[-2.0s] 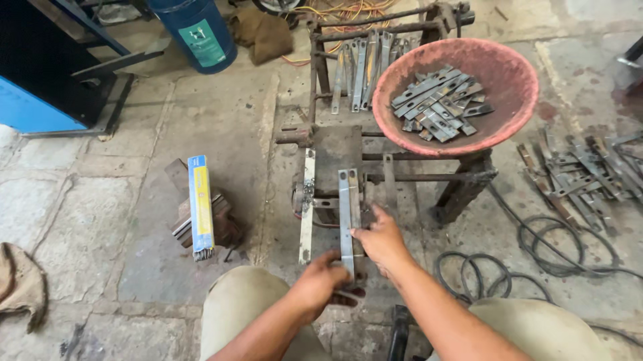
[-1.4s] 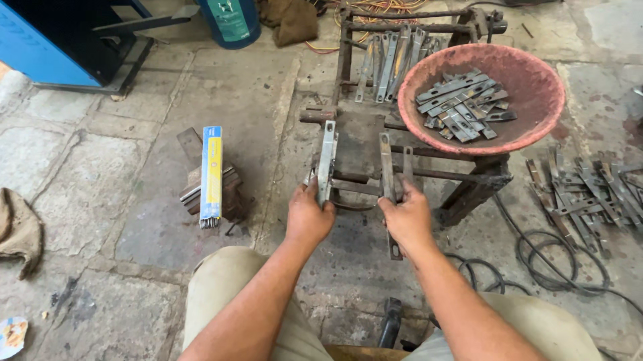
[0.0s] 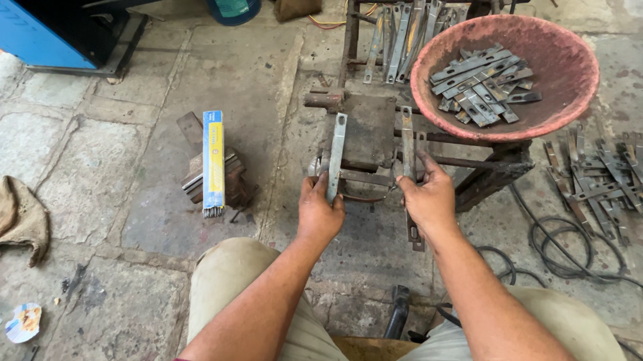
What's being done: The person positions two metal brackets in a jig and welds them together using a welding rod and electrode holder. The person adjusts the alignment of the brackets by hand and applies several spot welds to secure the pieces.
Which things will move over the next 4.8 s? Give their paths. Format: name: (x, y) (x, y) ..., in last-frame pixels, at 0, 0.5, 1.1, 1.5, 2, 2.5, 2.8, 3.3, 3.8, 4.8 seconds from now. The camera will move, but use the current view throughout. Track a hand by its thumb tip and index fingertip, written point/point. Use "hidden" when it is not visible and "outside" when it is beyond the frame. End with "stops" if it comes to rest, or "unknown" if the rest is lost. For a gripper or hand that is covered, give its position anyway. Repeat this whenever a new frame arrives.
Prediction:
dark rusty slotted metal bracket: (409, 173) (409, 174) (411, 176) (421, 164) (428, 167) (424, 165) (439, 170) (434, 188) (427, 188) (425, 189)
left hand: (337, 197)/(324, 172) (336, 197)/(324, 172) (342, 198)/(324, 172) (333, 250)/(304, 242) (332, 234)/(310, 230) (328, 231)/(311, 231) (339, 235)/(307, 222) (388, 282)/(371, 270) (392, 278)/(381, 257) (392, 281)/(380, 260)
right hand: (398, 178)/(414, 151) (398, 176)/(415, 150) (399, 178)/(413, 152) (406, 169)/(419, 139) (416, 173)/(430, 144) (414, 173)/(429, 142) (432, 169)/(435, 169) (426, 190)/(438, 184) (419, 192)/(433, 183) (416, 195)/(431, 188)

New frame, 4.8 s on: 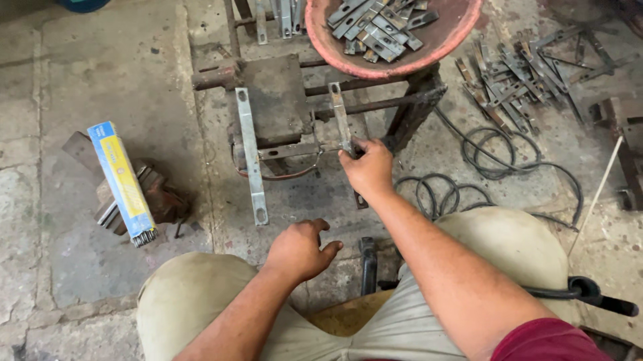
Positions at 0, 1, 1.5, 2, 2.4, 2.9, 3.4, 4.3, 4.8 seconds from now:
yellow-stained slotted metal strip: hidden hidden hidden hidden hidden hidden (352, 47) (378, 76) (378, 124)
left hand: (339, 246)/(325, 229) (370, 140)/(356, 133) (348, 40)/(333, 7) (363, 33)/(338, 24) (375, 35)/(350, 28) (366, 55)/(354, 59) (358, 51)/(360, 58) (376, 88)/(397, 95) (372, 141)/(365, 115)
right hand: (341, 153)/(353, 141) (490, 57)/(462, 71) (562, 63)/(542, 64) (558, 74)/(536, 67) (554, 71)/(533, 64) (553, 68)/(532, 62) (543, 68)/(524, 62) (532, 66)/(515, 60) (389, 101)/(387, 87)

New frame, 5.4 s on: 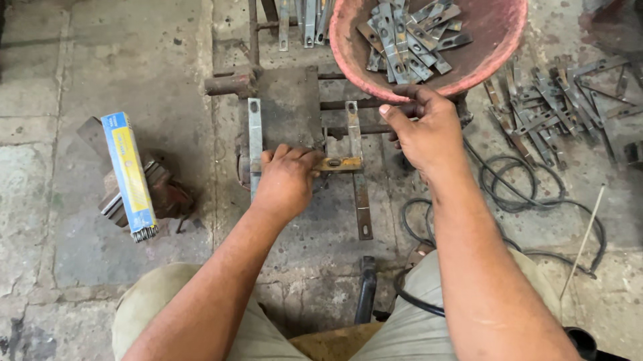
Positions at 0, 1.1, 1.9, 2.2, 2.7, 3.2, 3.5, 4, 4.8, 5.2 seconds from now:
yellow-stained slotted metal strip: (316, 164) (314, 169) (302, 166) (303, 166) (311, 167) (302, 173) (304, 175) (297, 172) stops
black electrode holder with welding rod: (585, 346) (585, 346) (585, 346) (585, 346) (585, 346) (585, 346) (585, 346) (607, 351) (510, 327) (504, 322)
left hand: (312, 173)/(321, 157) (302, 185)/(302, 135) (255, 169)/(279, 126) (256, 170)/(279, 127) (294, 179)/(311, 149) (313, 205)/(311, 171) (318, 196)/(317, 171) (310, 198)/(309, 175) (305, 204)/(308, 173) (305, 203)/(308, 174)
right hand: (385, 109)/(394, 90) (367, 151)/(374, 117) (345, 178)/(327, 135) (346, 178)/(328, 135) (343, 157)/(348, 101) (531, 192)/(571, 122) outside outside/(640, 331) (463, 325)/(502, 310) (460, 322)/(499, 306)

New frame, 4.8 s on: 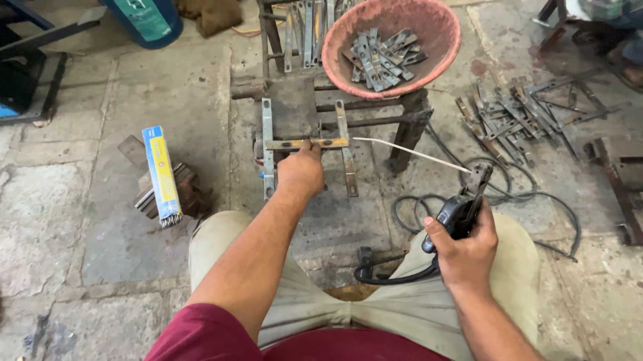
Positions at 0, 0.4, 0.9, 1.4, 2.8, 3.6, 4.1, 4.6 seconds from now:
black electrode holder with welding rod: (458, 214) (455, 214) (455, 212) (455, 213) (457, 211) (283, 254) (269, 241) (262, 242)
right hand: (427, 219)/(453, 207) (426, 219)/(452, 206) (427, 219)/(450, 206) (427, 218)/(449, 206) (428, 219)/(450, 206) (273, 289)/(257, 229) (253, 278)/(231, 219) (246, 276)/(227, 220)

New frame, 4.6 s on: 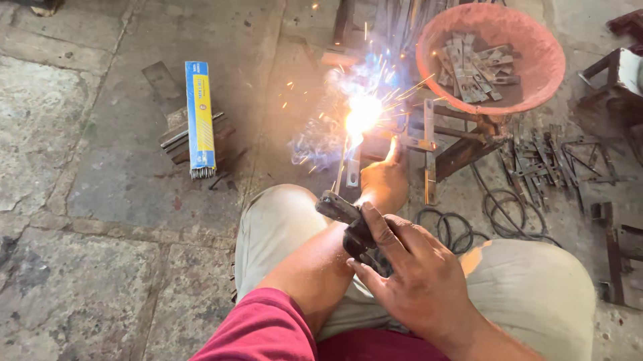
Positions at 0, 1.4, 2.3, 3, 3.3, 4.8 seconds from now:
silver slotted metal bracket: (355, 135) (355, 135) (355, 135) (359, 130) (363, 130) (415, 138)
dark rusty slotted metal bracket: (430, 151) (430, 151) (430, 151) (425, 155) (434, 146) (388, 80)
yellow-stained slotted metal strip: (395, 138) (395, 138) (395, 138) (394, 139) (402, 134) (410, 95)
black electrode holder with welding rod: (360, 233) (368, 225) (543, 217) (546, 223) (546, 225) (505, 206)
left hand: (396, 179)/(400, 145) (401, 183)/(404, 143) (392, 188)/(398, 146) (432, 196)/(413, 179) (439, 189)/(417, 172) (386, 108)/(388, 104)
right hand: (353, 266)/(368, 204) (358, 264)/(379, 195) (580, 205)/(545, 206) (577, 208)/(550, 207) (578, 209)/(552, 209) (470, 222)/(527, 182)

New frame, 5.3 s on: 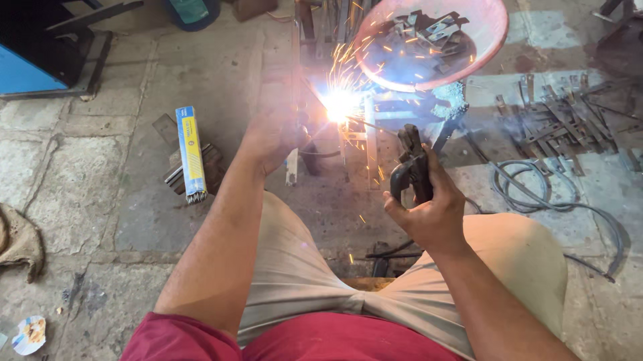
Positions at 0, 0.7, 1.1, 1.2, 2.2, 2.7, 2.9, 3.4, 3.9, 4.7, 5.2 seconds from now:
silver slotted metal bracket: (344, 133) (341, 132) (340, 127) (338, 130) (339, 118) (339, 118) (339, 118) (340, 118) (340, 118) (342, 116) (351, 117)
dark rusty slotted metal bracket: (295, 87) (293, 87) (290, 84) (282, 90) (265, 121) (264, 122) (265, 123) (264, 123) (264, 124) (267, 122) (272, 114)
yellow-stained slotted metal strip: (316, 97) (315, 97) (313, 96) (310, 102) (303, 118) (303, 117) (303, 117) (304, 117) (304, 118) (305, 119) (314, 112)
black electrode holder with welding rod: (413, 170) (413, 169) (422, 165) (436, 163) (361, 169) (357, 168) (357, 168) (356, 169) (354, 171) (406, 155) (570, 269)
left hand: (301, 117)/(305, 104) (295, 109)/(302, 106) (285, 112)/(294, 105) (279, 116)/(287, 112) (272, 163)/(273, 158) (272, 164)/(268, 158) (272, 163)/(269, 157) (272, 163)/(273, 157) (274, 163)/(272, 158) (275, 163)/(275, 163) (265, 150)/(268, 154)
right hand: (388, 193)/(425, 143) (387, 193)/(420, 145) (392, 186)/(427, 144) (402, 174)/(434, 146) (342, 186)/(365, 146) (338, 187)/(357, 155) (338, 186)/(358, 153) (338, 188)/(357, 153) (336, 190)/(352, 155) (390, 154)/(406, 141) (609, 260)/(570, 252)

